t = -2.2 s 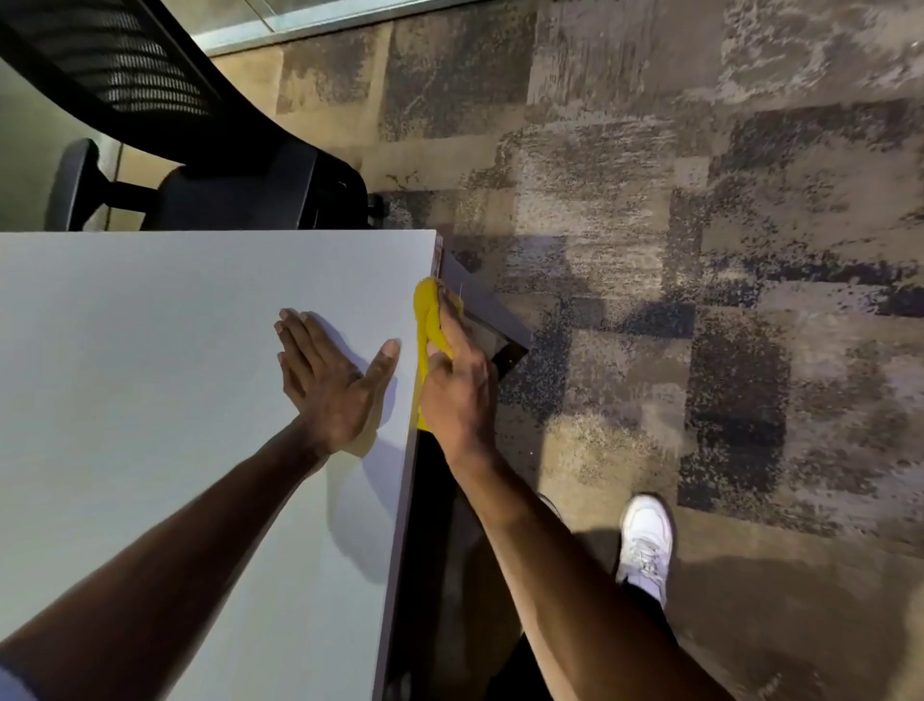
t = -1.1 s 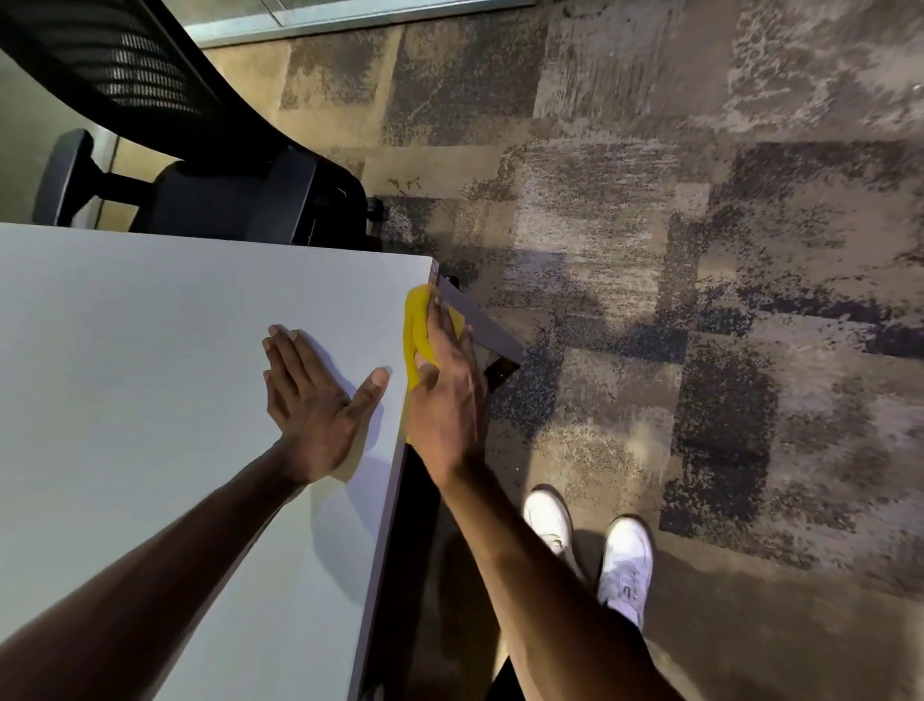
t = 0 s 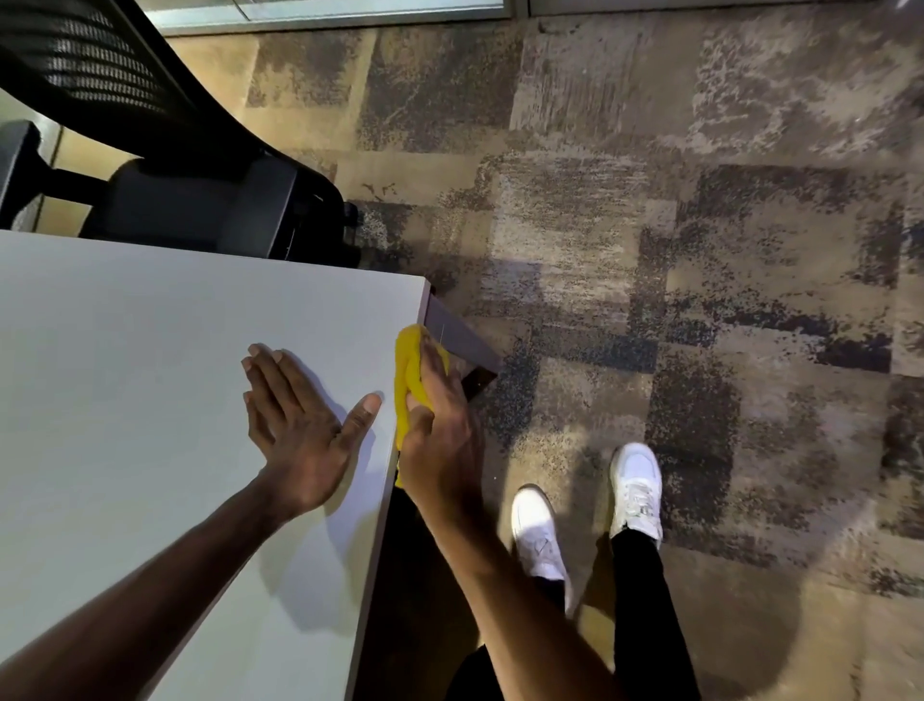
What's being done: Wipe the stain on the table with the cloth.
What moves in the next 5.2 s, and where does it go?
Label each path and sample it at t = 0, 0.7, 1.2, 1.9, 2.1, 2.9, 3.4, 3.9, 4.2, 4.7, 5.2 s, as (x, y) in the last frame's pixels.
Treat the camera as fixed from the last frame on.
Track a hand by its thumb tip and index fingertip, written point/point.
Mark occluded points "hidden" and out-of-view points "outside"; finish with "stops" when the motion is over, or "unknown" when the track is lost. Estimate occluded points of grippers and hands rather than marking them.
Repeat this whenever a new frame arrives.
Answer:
yellow cloth: (411, 373) (419, 320) (416, 302) (410, 341) (403, 367) (425, 387) (508, 267) (424, 280) (423, 281) (451, 266) (435, 277)
left hand: (378, 392)/(288, 352) (380, 386)/(288, 347) (383, 383)/(287, 347) (375, 391)/(282, 345) (374, 393)/(283, 349) (353, 352)/(274, 349) (369, 290)/(282, 345) (370, 302)/(282, 342) (370, 292)/(282, 347) (372, 279)/(286, 345) (370, 289)/(284, 344)
right hand: (419, 394)/(426, 335) (433, 336)/(440, 280) (430, 316)/(434, 261) (421, 341)/(429, 294) (414, 365)/(423, 318) (417, 348)/(415, 333) (503, 254)/(476, 245) (439, 264)/(398, 257) (434, 260)/(397, 257) (448, 244)/(416, 234) (444, 260)/(399, 256)

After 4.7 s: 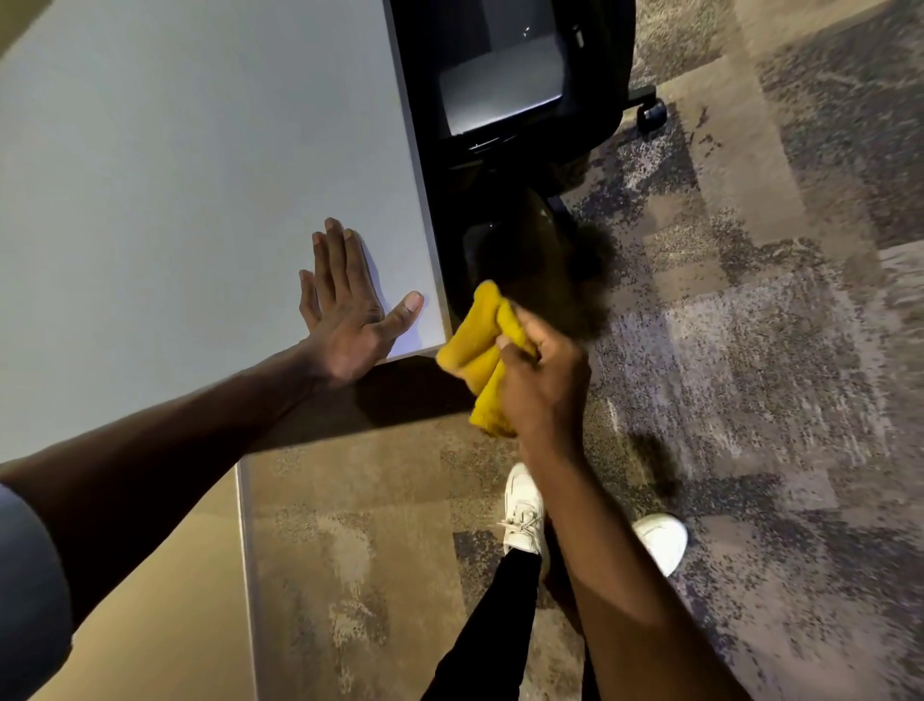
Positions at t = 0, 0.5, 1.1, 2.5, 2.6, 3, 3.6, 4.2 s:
yellow cloth: (484, 354) (446, 354) (447, 355) (445, 342) (443, 319) (439, 290) (440, 302) (438, 356)
left hand: (418, 291)/(351, 233) (415, 291)/(348, 232) (411, 294)/(350, 234) (416, 292)/(351, 234) (413, 293)/(349, 233) (414, 294)/(350, 234) (415, 296)/(350, 234) (383, 296)/(343, 234)
right hand: (507, 340)/(508, 298) (470, 354)/(455, 305) (468, 353)/(460, 312) (467, 345)/(454, 300) (461, 318)/(449, 275) (460, 298)/(444, 248) (464, 308)/(444, 257) (451, 346)/(462, 300)

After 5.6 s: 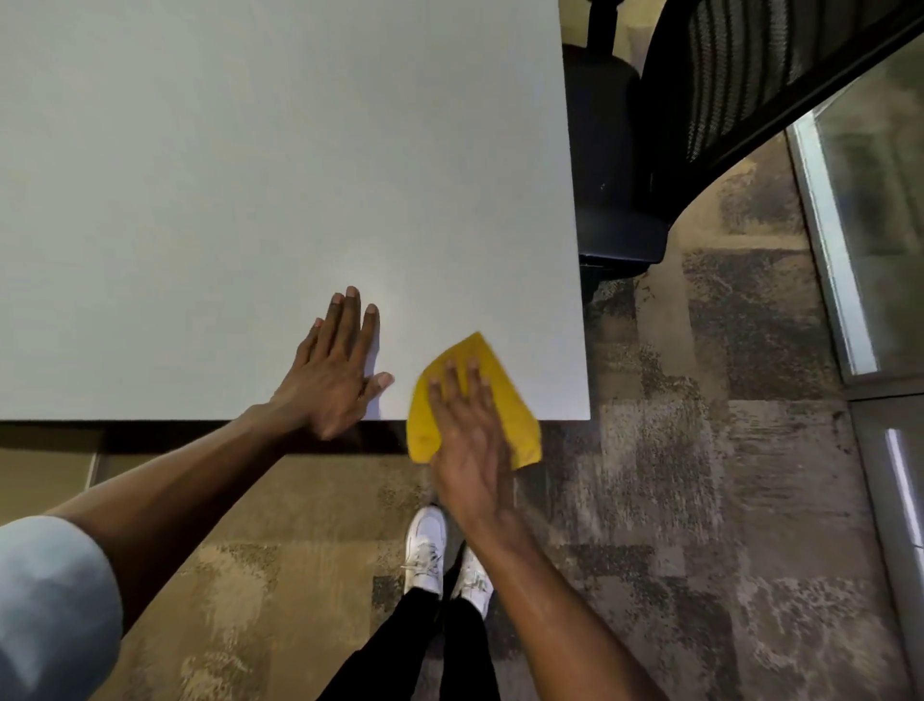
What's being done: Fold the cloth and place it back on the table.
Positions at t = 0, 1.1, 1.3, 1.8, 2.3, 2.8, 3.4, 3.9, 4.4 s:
yellow cloth: (474, 397) (434, 580) (330, 581) outside outside outside outside outside outside
left hand: (386, 367)/(365, 305) (407, 547)/(372, 556) (247, 584)/(192, 569) outside outside outside outside outside outside
right hand: (459, 425)/(441, 368) (552, 521)/(545, 442) (458, 447)/(480, 322) (78, 276)/(33, 211) outside outside outside outside outside

